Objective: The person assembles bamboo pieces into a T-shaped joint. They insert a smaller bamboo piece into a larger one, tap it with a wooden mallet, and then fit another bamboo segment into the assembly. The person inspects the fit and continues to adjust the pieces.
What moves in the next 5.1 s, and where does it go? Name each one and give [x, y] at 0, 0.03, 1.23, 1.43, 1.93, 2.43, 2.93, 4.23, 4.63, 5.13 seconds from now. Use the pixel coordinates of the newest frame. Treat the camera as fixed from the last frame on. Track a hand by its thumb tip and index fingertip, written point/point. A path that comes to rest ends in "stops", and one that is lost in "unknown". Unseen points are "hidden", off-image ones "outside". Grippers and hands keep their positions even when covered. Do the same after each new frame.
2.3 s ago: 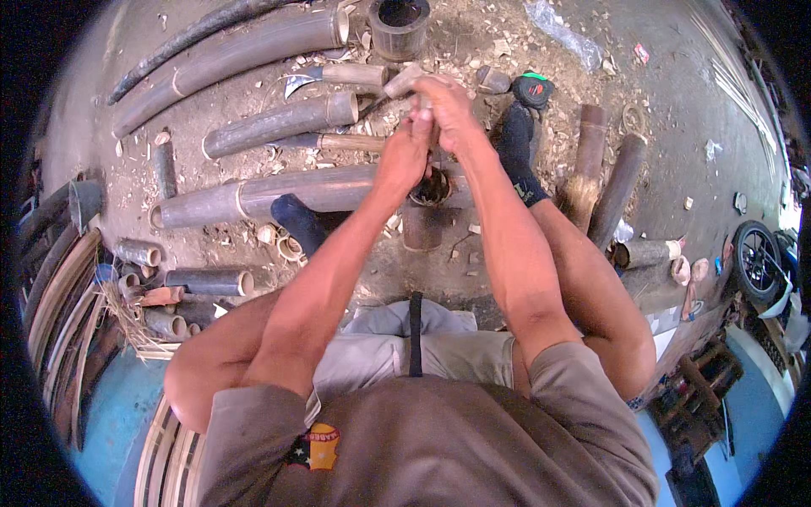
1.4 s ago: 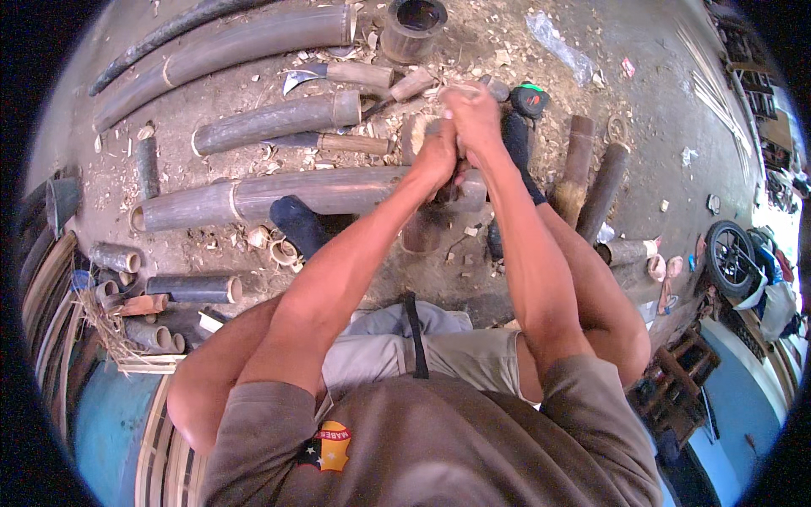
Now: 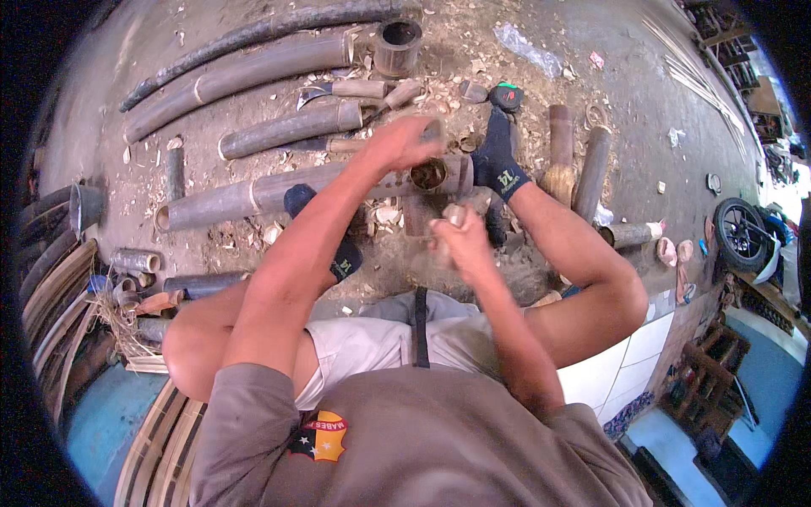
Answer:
curved carving knife with wooden handle: [450, 222] [443, 227] [448, 202] [433, 210] [420, 206] [387, 196] [404, 205] [427, 206] [380, 186] [476, 215]
left hand: [452, 131]/[441, 118] [439, 159]/[431, 132] [420, 196]/[400, 158] [412, 196]/[396, 160] [411, 196]/[408, 153] [411, 176]/[405, 154] [420, 178]/[406, 154] [406, 200]/[395, 160] [388, 186]/[386, 165] [413, 197]/[399, 154]
right hand: [439, 216]/[449, 207] [428, 221]/[438, 212] [451, 219]/[454, 206] [424, 223]/[427, 217] [413, 222]/[421, 216] [386, 167]/[382, 175] [410, 177]/[405, 185] [419, 217]/[427, 217] [394, 149]/[387, 155] [466, 236]/[478, 202]

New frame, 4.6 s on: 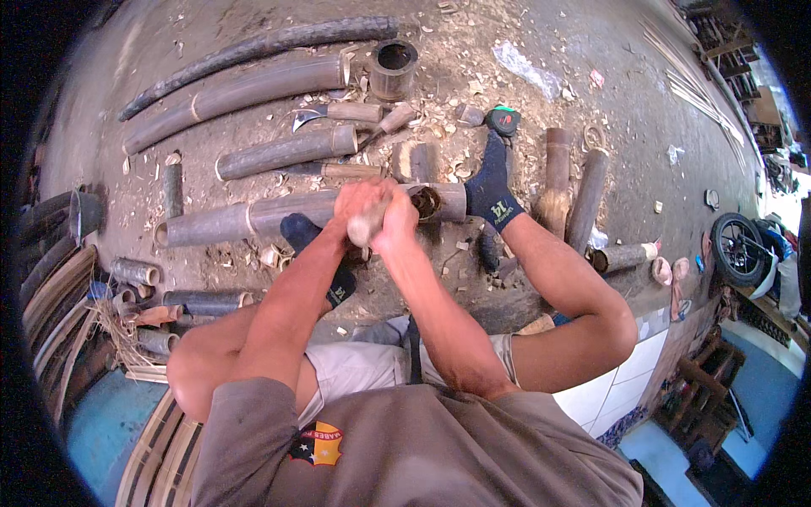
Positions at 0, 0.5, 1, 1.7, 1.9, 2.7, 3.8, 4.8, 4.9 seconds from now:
curved carving knife with wooden handle: [376, 215] [469, 249] [477, 137] [421, 160] [442, 161] [468, 181] [442, 161] [474, 176] [477, 189]
left hand: [385, 213]/[383, 191] [409, 226]/[396, 182] [468, 115]/[466, 125] [391, 141]/[428, 153] [425, 134]/[448, 167] [466, 171]/[460, 180] [435, 142]/[444, 163] [464, 154]/[457, 194] [473, 168]/[459, 204]
right hand: [390, 179]/[383, 185] [459, 270]/[472, 235] [470, 126]/[473, 114] [373, 136]/[376, 130] [409, 123]/[411, 116] [470, 146]/[478, 140] [425, 121]/[437, 115] [477, 139]/[488, 139] [488, 151]/[499, 154]

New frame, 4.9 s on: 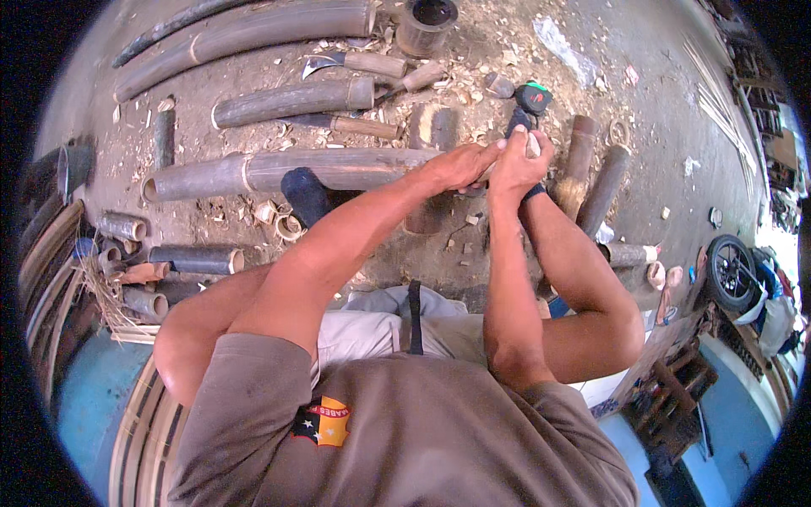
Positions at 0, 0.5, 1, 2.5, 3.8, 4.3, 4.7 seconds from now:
curved carving knife with wooden handle: [499, 165] [458, 126] [435, 142] [474, 187] [408, 261] [407, 240] [407, 244]
left hand: [500, 143]/[476, 176] [462, 109]/[451, 124] [408, 137]/[440, 150] [452, 168]/[411, 148] [417, 193]/[407, 145] [402, 138]/[383, 101] [311, 124]/[316, 81]
right hand: [519, 127]/[528, 132] [461, 79]/[461, 76] [393, 122]/[392, 102] [470, 203]/[474, 189] [406, 275]/[419, 250] [415, 257]/[424, 233] [406, 251]/[415, 225]

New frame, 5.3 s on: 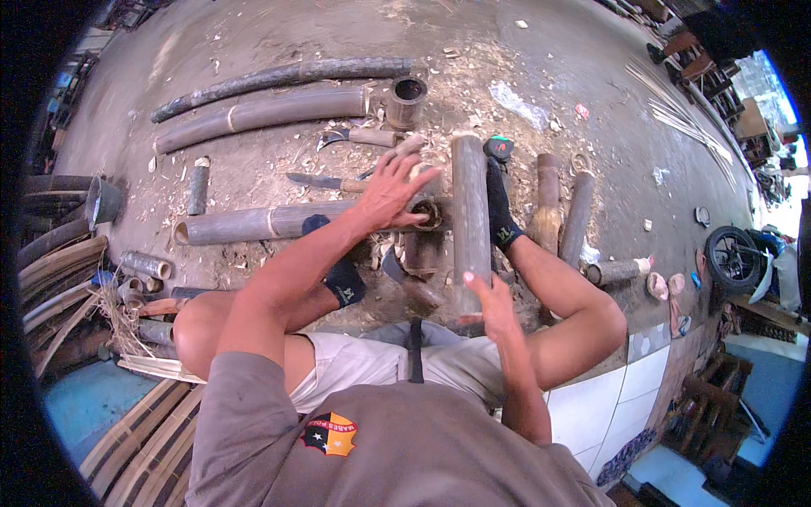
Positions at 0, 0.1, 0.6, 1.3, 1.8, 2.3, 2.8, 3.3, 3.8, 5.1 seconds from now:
short grey bamboo segment: [470, 222] [472, 243] [447, 270] [426, 173] [431, 173] [445, 176] [508, 156] [462, 209] [470, 130] [451, 126]
chisel with round wooden handle: [395, 155] [395, 155] [395, 155] [395, 155] [395, 155] [395, 155] [395, 155] [395, 155] [395, 155] [376, 96]
left hand: [418, 220]/[439, 176] [401, 237]/[416, 190] [390, 234]/[399, 194] [439, 212]/[431, 176] [453, 208]/[430, 164] [468, 204]/[447, 147] [510, 214]/[498, 134] [459, 247]/[482, 196] [389, 242]/[391, 200] [390, 100]/[373, 94]
right hand: [466, 275]/[468, 272] [470, 299]/[466, 299] [465, 336]/[480, 312] [391, 120]/[441, 124] [425, 103]/[417, 91] [476, 118]/[440, 134] [593, 124]/[505, 109] [507, 249]/[510, 233] [464, 152]/[488, 147] [542, 247]/[547, 230]

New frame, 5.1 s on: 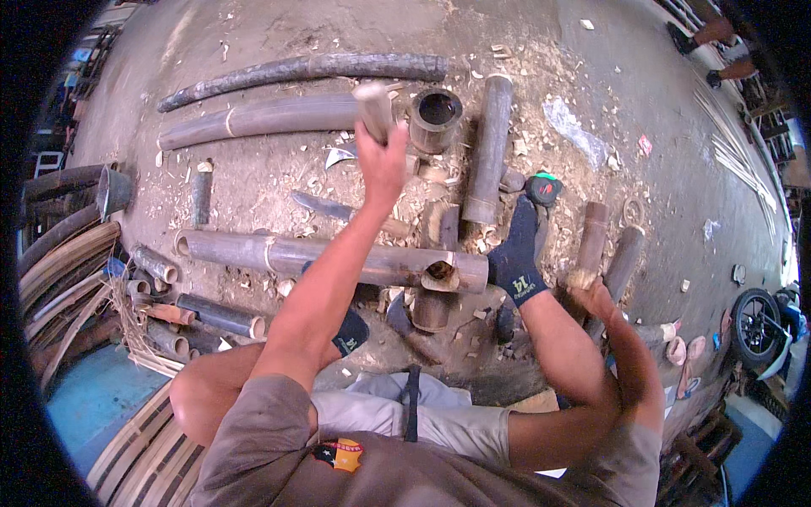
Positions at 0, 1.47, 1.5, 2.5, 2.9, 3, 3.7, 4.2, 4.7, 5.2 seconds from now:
chisel with round wooden handle: [379, 127] [426, 262] [427, 262] [444, 274] [425, 255] [437, 259] [446, 257] [457, 267] [429, 261] [419, 268]
brown bamboo mallet with frayed grip: [588, 256] [562, 306] [560, 306] [464, 264] [510, 281] [526, 281] [493, 264] [493, 277] [502, 308] [513, 305]
left hand: [402, 124]/[382, 110] [464, 241]/[461, 232] [464, 241]/[462, 232] [479, 265]/[471, 244] [466, 237]/[458, 228] [473, 241]/[466, 229] [479, 246]/[473, 231] [484, 266]/[478, 246] [462, 241]/[451, 228] [456, 239]/[450, 227]
right hand: [568, 291]/[577, 272] [527, 391]/[562, 326] [526, 390]/[564, 323] [508, 320]/[532, 250] [510, 336]/[550, 276] [518, 336]/[560, 275] [516, 313]/[545, 249] [506, 315]/[531, 251] [503, 346]/[544, 284] [509, 354]/[548, 301]

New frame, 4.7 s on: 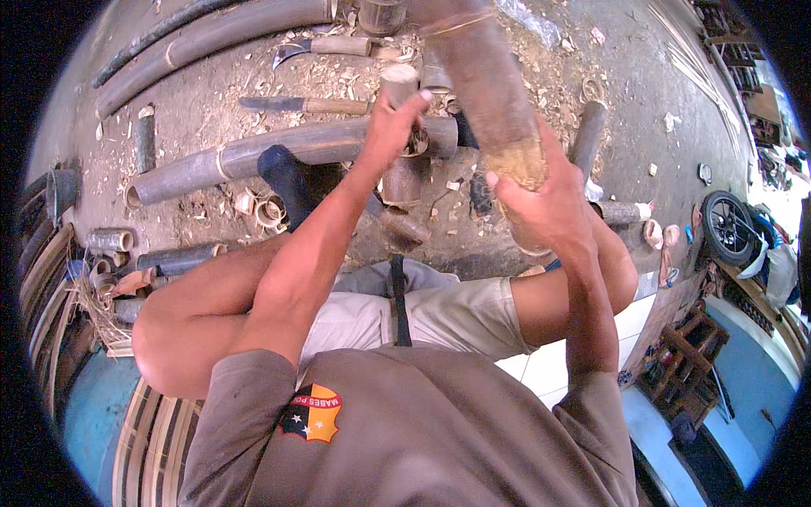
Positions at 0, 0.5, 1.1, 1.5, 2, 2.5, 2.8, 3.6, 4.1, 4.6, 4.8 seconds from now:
chisel with round wooden handle: [402, 101] [399, 102] [394, 103] [393, 100] [397, 102] [398, 117] [405, 123] [392, 109] [396, 138] [401, 109] [406, 111]
brown bamboo mallet with frayed grip: [494, 108] [503, 130] [494, 107] [511, 73] [492, 70] [449, 68] [449, 91] [502, 108] [429, 131] [530, 128] [544, 129]
left hand: [430, 98]/[416, 93] [425, 91]/[416, 85] [418, 93]/[410, 96] [419, 89]/[409, 93] [426, 98]/[415, 94] [425, 119]/[417, 106] [427, 128]/[421, 108] [422, 99]/[411, 102] [442, 141]/[433, 119] [434, 106]/[424, 100] [441, 112]/[430, 105]
right hand: [495, 178]/[525, 115] [503, 191]/[531, 137] [491, 169]/[524, 111] [504, 125]/[526, 64] [478, 125]/[489, 56] [452, 140]/[466, 58] [460, 172]/[474, 94] [498, 179]/[536, 116] [467, 199]/[487, 134] [509, 208]/[545, 154] [509, 207]/[553, 147]

